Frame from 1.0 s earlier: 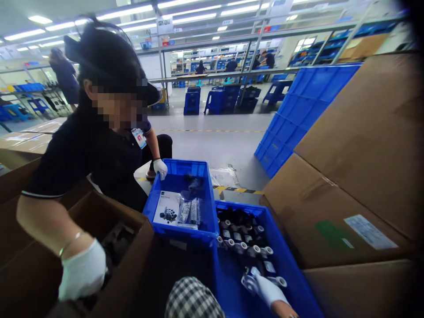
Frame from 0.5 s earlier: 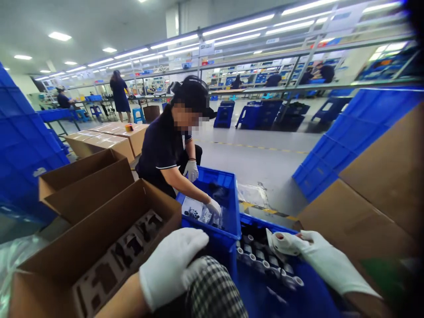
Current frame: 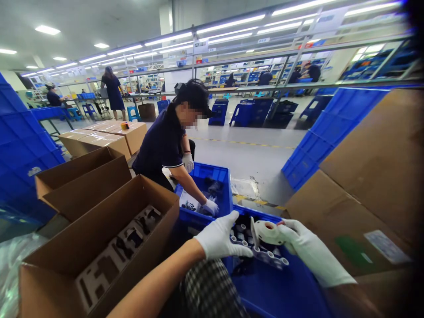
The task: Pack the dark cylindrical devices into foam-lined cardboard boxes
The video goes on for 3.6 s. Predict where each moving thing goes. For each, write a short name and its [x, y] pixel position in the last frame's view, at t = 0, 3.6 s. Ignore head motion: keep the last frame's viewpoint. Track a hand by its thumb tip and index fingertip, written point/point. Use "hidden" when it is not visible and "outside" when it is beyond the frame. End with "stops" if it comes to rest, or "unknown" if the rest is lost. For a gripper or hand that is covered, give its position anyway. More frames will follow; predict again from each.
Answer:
dark cylindrical device with white cap: [266, 233] [121, 202]
left hand: [254, 257]/[241, 216] [99, 209]/[138, 215]
right hand: [275, 223]/[276, 225] [112, 208]/[113, 209]

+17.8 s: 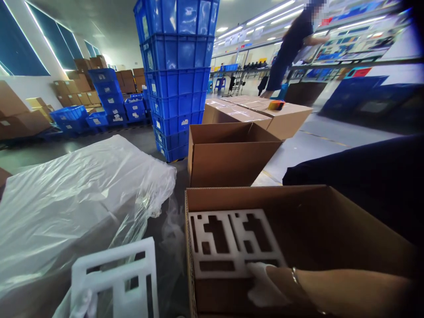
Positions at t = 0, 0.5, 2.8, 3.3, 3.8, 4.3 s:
white foam insert with cutouts: hidden [142, 275] hidden [322, 268] [308, 264] [297, 261]

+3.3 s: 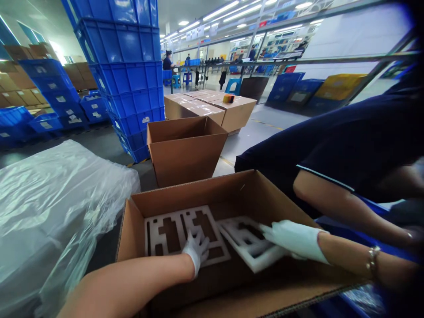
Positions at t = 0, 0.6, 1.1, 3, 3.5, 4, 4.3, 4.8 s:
white foam insert with cutouts: [250, 241] [244, 239] [239, 238] [233, 222] stops
left hand: [199, 274]/[209, 253] [199, 274]/[209, 252] [198, 274]/[208, 252] outside unknown

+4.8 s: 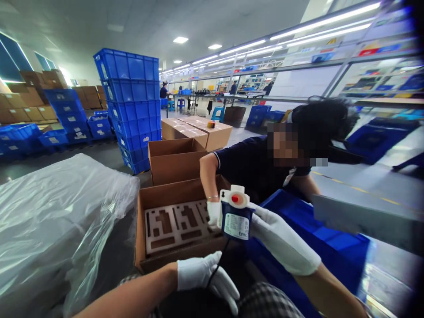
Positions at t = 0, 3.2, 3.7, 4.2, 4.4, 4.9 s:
dark cylindrical device with white cap: [236, 215] [211, 212] stops
dark cylindrical device with white cap: hidden outside outside outside outside [254, 238]
right hand: [243, 210]/[226, 205] outside outside unknown

